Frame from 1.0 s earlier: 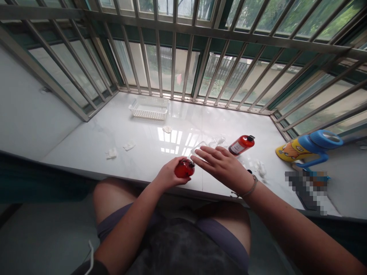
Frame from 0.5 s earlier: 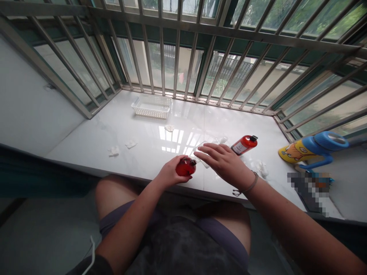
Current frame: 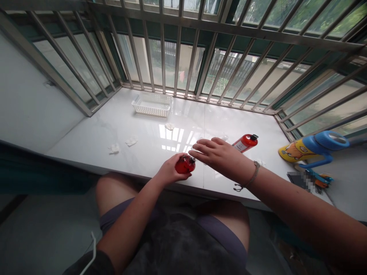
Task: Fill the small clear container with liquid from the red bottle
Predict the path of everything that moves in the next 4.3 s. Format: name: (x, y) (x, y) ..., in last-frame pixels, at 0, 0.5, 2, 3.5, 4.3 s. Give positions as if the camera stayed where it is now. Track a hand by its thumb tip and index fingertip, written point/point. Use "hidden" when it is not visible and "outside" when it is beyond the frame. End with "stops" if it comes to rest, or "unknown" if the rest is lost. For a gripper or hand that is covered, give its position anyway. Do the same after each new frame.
red bottle with dark liquid: (185, 164) (184, 164) (233, 152) (235, 157) (235, 157)
small clear square container: hidden hidden (248, 187) (249, 178) (249, 178)
crumpled white tissue: (114, 149) (114, 149) (114, 149) (111, 142) (133, 143)
left hand: (190, 175)/(187, 155) (189, 175)/(186, 155) (242, 163)/(235, 146) (113, 143)/(113, 145) (133, 143)/(133, 144)
right hand: (203, 156)/(189, 155) (201, 155)/(188, 153) (244, 189)/(258, 180) (245, 180)/(264, 174) (243, 179)/(258, 175)

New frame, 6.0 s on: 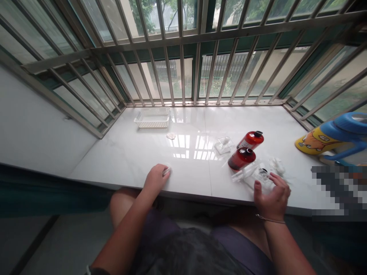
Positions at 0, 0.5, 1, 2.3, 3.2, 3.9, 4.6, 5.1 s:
crumpled white tissue: (166, 171) (123, 153) (131, 160) stops
round white cotton pad: (171, 136) (171, 136) (171, 137) (200, 184) hidden hidden hidden hidden
left hand: (168, 173)/(168, 171) (127, 155)/(125, 155) (169, 140)/(170, 137) (206, 201)/(201, 183) (238, 214)/(233, 190) (203, 174)/(197, 163) (170, 147)/(164, 142) (212, 170)/(212, 160)

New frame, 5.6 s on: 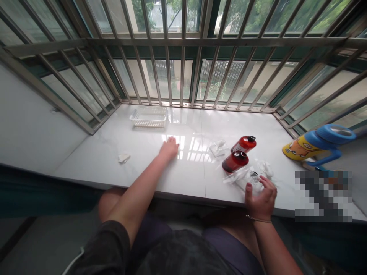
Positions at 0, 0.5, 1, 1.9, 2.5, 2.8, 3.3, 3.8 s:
round white cotton pad: hidden hidden hidden (198, 187) (193, 188) (190, 188) hidden hidden
left hand: (178, 145)/(177, 140) (181, 151)/(182, 146) (174, 181)/(177, 170) (209, 210)/(208, 192) (130, 182)/(127, 174) (197, 209)/(198, 191) (137, 175)/(136, 167) (203, 194)/(205, 181)

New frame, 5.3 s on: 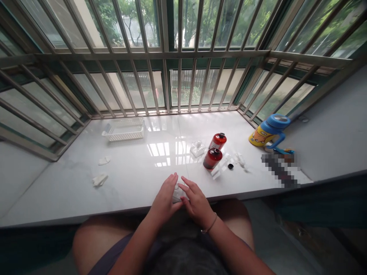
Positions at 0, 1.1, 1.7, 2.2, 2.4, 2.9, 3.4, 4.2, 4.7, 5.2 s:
red bottle with dark liquid: (212, 158) (212, 158) (212, 158) (212, 158) (212, 158) (212, 158) (212, 158) (212, 158) (212, 159) (196, 176)
small clear square container: (178, 192) (178, 190) (178, 190) (177, 191) (177, 190) (178, 190) (178, 190) (178, 190) (165, 173) (165, 173)
white pump top: (241, 160) (253, 161) (196, 196) (180, 186) (182, 188) (188, 189) (184, 189) (182, 188) (165, 168) (165, 168)
left hand: (181, 199)/(179, 178) (183, 196)/(179, 175) (183, 196)/(178, 174) (182, 195)/(178, 174) (182, 195)/(176, 173) (184, 196)/(175, 172) (182, 194)/(175, 173) (182, 192)/(175, 175) (178, 176)/(156, 158) (204, 193)/(185, 163)
right hand: (183, 198)/(178, 185) (249, 162)/(256, 160) (197, 201)/(195, 195) (179, 189)/(178, 187) (179, 191)/(179, 186) (188, 197)/(190, 178) (180, 193)/(184, 180) (179, 189)/(182, 182) (211, 165)/(223, 151) (193, 185)/(201, 168)

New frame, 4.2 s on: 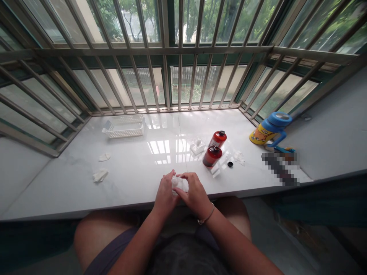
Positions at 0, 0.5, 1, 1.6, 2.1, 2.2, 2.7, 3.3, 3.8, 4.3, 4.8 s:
red bottle with dark liquid: (212, 157) (212, 156) (195, 173) (192, 178) (193, 178) (193, 178) (192, 180) (190, 181) (192, 180) stops
small clear square container: (177, 186) (164, 170) stops
white pump top: (181, 184) (164, 165) stops
black bottle cap: (230, 164) (230, 164) (230, 164) (230, 164) (207, 173) (203, 175) (193, 178) (191, 177) (189, 176) (190, 177) (192, 177)
left hand: (181, 189)/(174, 171) (177, 173)/(155, 155) (203, 190)/(184, 160) (200, 182)/(196, 170) (200, 184)/(196, 171) (198, 184)/(197, 171) (198, 184)/(196, 174) (198, 184)/(193, 169) (201, 186)/(193, 168) (200, 185)/(193, 169) (197, 182)/(190, 168)
right hand: (178, 186)/(181, 178) (211, 162)/(223, 149) (193, 182)/(200, 166) (229, 164)/(230, 159) (208, 178)/(204, 167) (203, 180)/(198, 170) (194, 179)/(186, 175) (191, 179)/(183, 176) (199, 180)/(199, 174) (193, 183)/(192, 169) (192, 180)/(199, 182)

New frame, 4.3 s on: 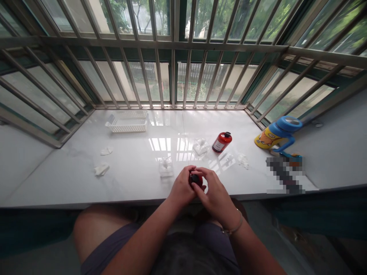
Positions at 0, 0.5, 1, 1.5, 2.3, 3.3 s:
red bottle with dark liquid: (196, 180) (196, 181) (215, 178) (233, 158) stops
red bottle with white label: (222, 141) (222, 141) (222, 141) (222, 141) (220, 142) (168, 165)
small clear square container: (166, 168) (166, 168) (166, 166) (203, 163) (208, 160) (208, 160)
clear square pump bottle: (201, 147) (201, 147) (201, 147) (201, 147) (200, 142) (138, 163)
white pump top: (166, 163) (166, 163) (167, 162) (204, 160) (209, 156) (209, 156)
black bottle cap: (195, 178) (197, 179) (222, 175) (243, 152) hidden (240, 148)
left hand: (202, 187)/(196, 169) (200, 183)/(193, 168) (173, 170)/(162, 156) (209, 171)/(204, 157) (204, 147)/(200, 137) (173, 176)/(158, 151)
right hand: (196, 184)/(195, 170) (195, 180)/(203, 184) (216, 175)/(229, 179) (236, 150)/(242, 153) (223, 134)/(223, 135) (173, 167)/(168, 167)

